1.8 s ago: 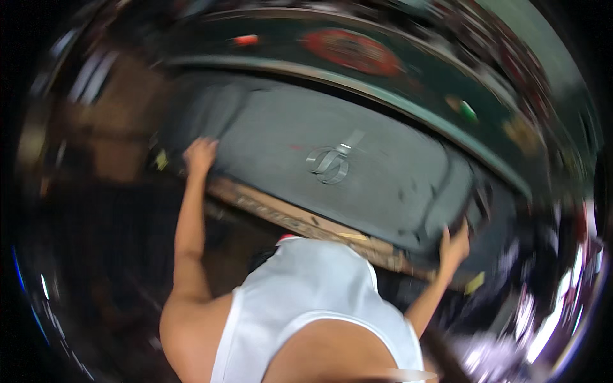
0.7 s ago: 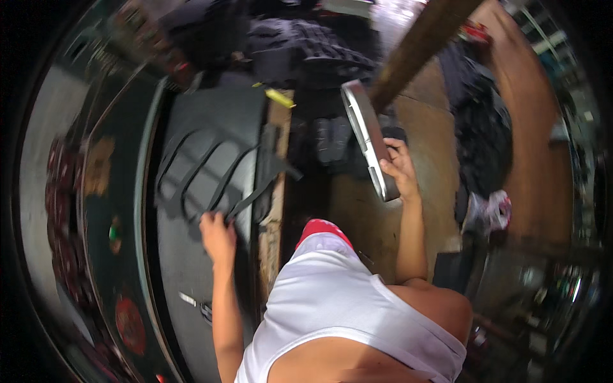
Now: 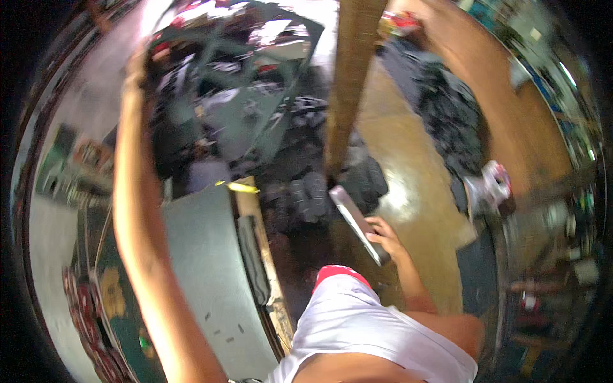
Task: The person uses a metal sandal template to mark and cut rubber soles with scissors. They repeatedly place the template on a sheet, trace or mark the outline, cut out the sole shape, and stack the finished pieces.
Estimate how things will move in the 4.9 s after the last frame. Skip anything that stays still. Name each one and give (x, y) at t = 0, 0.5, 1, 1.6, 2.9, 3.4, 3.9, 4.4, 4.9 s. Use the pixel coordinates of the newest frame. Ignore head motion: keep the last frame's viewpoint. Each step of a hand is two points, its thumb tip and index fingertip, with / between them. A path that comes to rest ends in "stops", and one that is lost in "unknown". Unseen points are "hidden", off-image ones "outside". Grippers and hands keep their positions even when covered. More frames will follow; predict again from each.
red-brown metal sole template: (359, 225) (310, 227) (207, 344) (228, 361) outside (101, 345) (103, 329) stops
left hand: (139, 52)/(154, 44) (188, 249)/(191, 240) (273, 372)/(257, 364) (285, 359)/(271, 363) outside (119, 335)/(115, 345) (121, 339)/(115, 337) unknown
right hand: (366, 237)/(366, 222) (330, 239)/(321, 220) (228, 341)/(210, 334) (250, 368)/(233, 356) (89, 309)/(87, 310) (84, 317)/(83, 318) (85, 305)/(83, 304) outside unknown

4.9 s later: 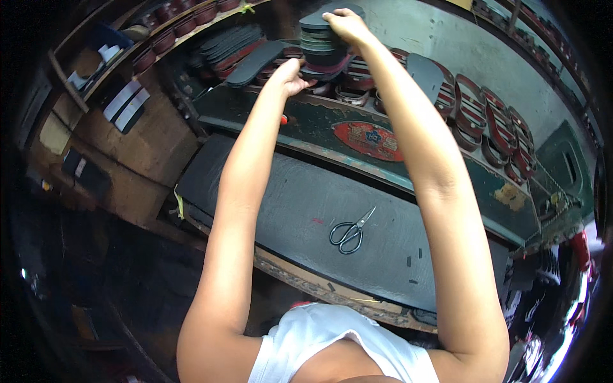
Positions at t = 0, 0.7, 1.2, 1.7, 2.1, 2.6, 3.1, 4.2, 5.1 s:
stack of multicolored rubber soles: (326, 43) (415, 253) (416, 263) (411, 265) (409, 265) (421, 274) (432, 279) (434, 284) (435, 285)
gray rubber sole with slots: hidden (372, 233) (393, 252) (387, 251) (380, 250) (371, 251) (378, 256) stops
pink rubber sole: (328, 67) (384, 239) (400, 253) (394, 254) (391, 252) (393, 258) (393, 258) (411, 268) (423, 264)
left hand: (306, 58)/(314, 56) (379, 288)/(364, 256) (392, 274)/(381, 250) (385, 272)/(369, 251) (379, 269)/(366, 251) (363, 262)/(359, 249) (381, 169)/(381, 162) (406, 286)/(395, 259) (410, 304)/(409, 273)
right hand: (323, 13)/(334, 13) (425, 308)/(430, 281) (413, 289)/(427, 277) (423, 283)/(424, 276) (418, 280)/(401, 272) (429, 293)/(416, 282) (439, 306)/(427, 291) (437, 312)/(427, 294) (440, 313)/(421, 294)

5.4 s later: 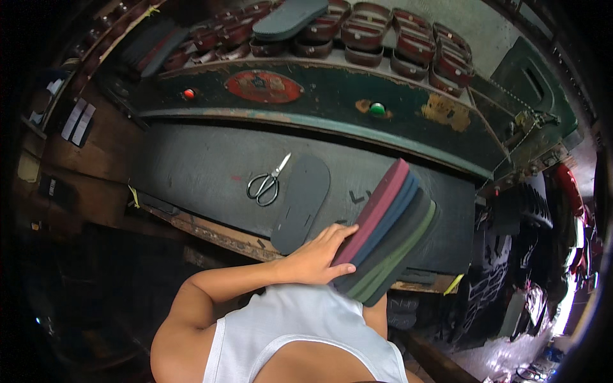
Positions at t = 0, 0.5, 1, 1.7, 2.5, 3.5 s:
stack of multicolored rubber soles: (388, 235) (384, 238) (379, 249) (381, 246) (393, 240) (349, 217)
pink rubber sole: (372, 213) (365, 218) (361, 230) (364, 231) (378, 228) (326, 192)
pair of gray rubber soles: (290, 18) (290, 18) (290, 18) (291, 101) (296, 202) (289, 200)
left hand: (352, 267)/(353, 226) (366, 226)/(360, 215) (341, 160)/(335, 149) (249, 139)/(262, 127) (279, 234)/(265, 228) (331, 213)/(328, 197)
right hand: (393, 251)/(369, 233) (405, 257)/(380, 235) (395, 251)/(369, 233) (390, 250)/(365, 234) (389, 238)/(368, 232) (381, 238)/(362, 228)

